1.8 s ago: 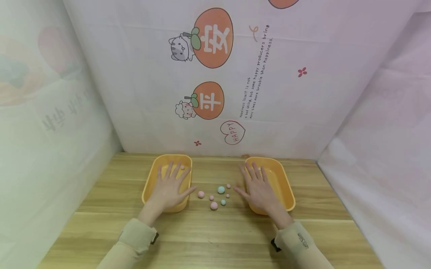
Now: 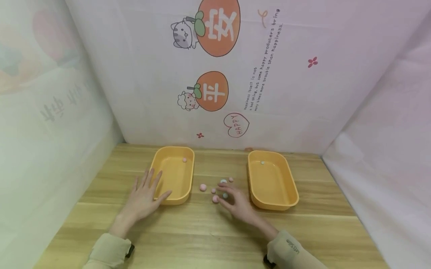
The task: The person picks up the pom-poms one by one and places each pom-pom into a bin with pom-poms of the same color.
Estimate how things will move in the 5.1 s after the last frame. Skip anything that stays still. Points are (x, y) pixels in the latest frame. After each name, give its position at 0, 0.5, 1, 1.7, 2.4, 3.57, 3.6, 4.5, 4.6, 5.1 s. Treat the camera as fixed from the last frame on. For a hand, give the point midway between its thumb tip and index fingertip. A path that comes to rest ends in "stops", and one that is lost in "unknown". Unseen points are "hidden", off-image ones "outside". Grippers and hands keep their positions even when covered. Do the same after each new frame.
large pink pom-pom: (215, 199) (214, 198) (215, 199) (214, 198) (211, 194) (202, 183) (201, 182) (192, 173) (191, 171) (187, 167)
right hand: (221, 194) (218, 198) (218, 200) (216, 198) (214, 195) (204, 183) (204, 183) (195, 173) (193, 172) (190, 167)

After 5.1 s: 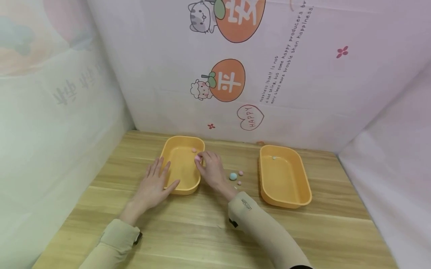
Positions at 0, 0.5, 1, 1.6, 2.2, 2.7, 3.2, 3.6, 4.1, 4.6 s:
right hand: (200, 158) (199, 154) (196, 153) (203, 154) (213, 166) (218, 173) (221, 177) (217, 178) (213, 177) (214, 181)

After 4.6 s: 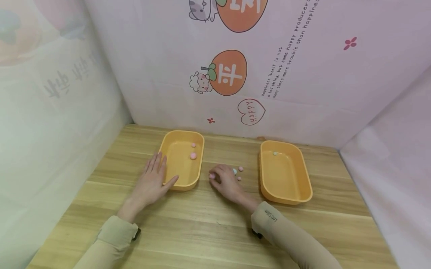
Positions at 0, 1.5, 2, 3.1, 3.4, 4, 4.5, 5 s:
large pink pom-pom: (212, 176) (211, 159) (206, 155) (195, 147) (194, 148) (197, 148) stops
right hand: (214, 177) (213, 159) (209, 155) (197, 147) (197, 148) (199, 146) (215, 154) (223, 166)

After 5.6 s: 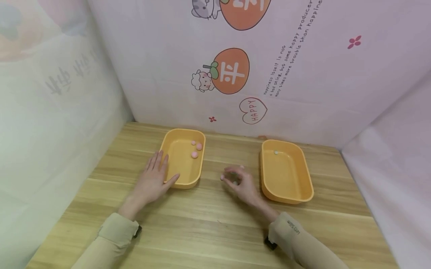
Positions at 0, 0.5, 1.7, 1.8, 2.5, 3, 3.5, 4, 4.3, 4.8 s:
small pink pom-pom: (222, 177) (223, 178) (224, 168) (223, 166) (215, 163) (205, 159) (197, 157) (193, 157) (193, 168) (193, 168)
right hand: (227, 176) (227, 176) (227, 168) (227, 166) (218, 162) (208, 159) (200, 157) (197, 157) (199, 159) (217, 163)

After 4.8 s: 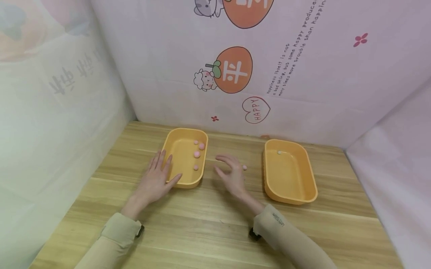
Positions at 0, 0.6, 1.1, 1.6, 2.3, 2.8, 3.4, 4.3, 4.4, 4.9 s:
tiny pink pom-pom: (243, 177) (243, 177) (243, 177) (243, 177) (241, 178) (242, 178) (237, 175) (210, 161) (207, 160) (193, 161)
right hand: (219, 163) (238, 170) (245, 173) (246, 175) (245, 178) (246, 180) (240, 176) (214, 162) (209, 163) (197, 162)

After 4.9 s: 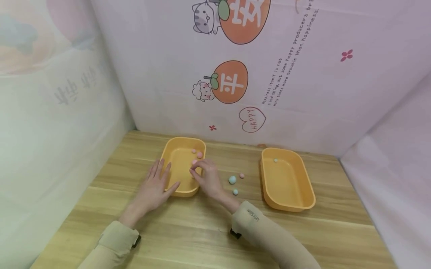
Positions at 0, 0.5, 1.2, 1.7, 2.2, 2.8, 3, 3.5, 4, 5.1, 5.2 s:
tiny pink pom-pom: (191, 170) (187, 174) (187, 186) stops
small pink pom-pom: (242, 176) (242, 176) (242, 176) (242, 176) (242, 176) (241, 176) (241, 175) (239, 175) (232, 168) (215, 163) (215, 163)
right hand: (195, 170) (191, 174) (217, 172) (233, 169) (240, 171) (242, 175) (243, 175) (242, 174) (236, 168) (219, 163) (218, 162)

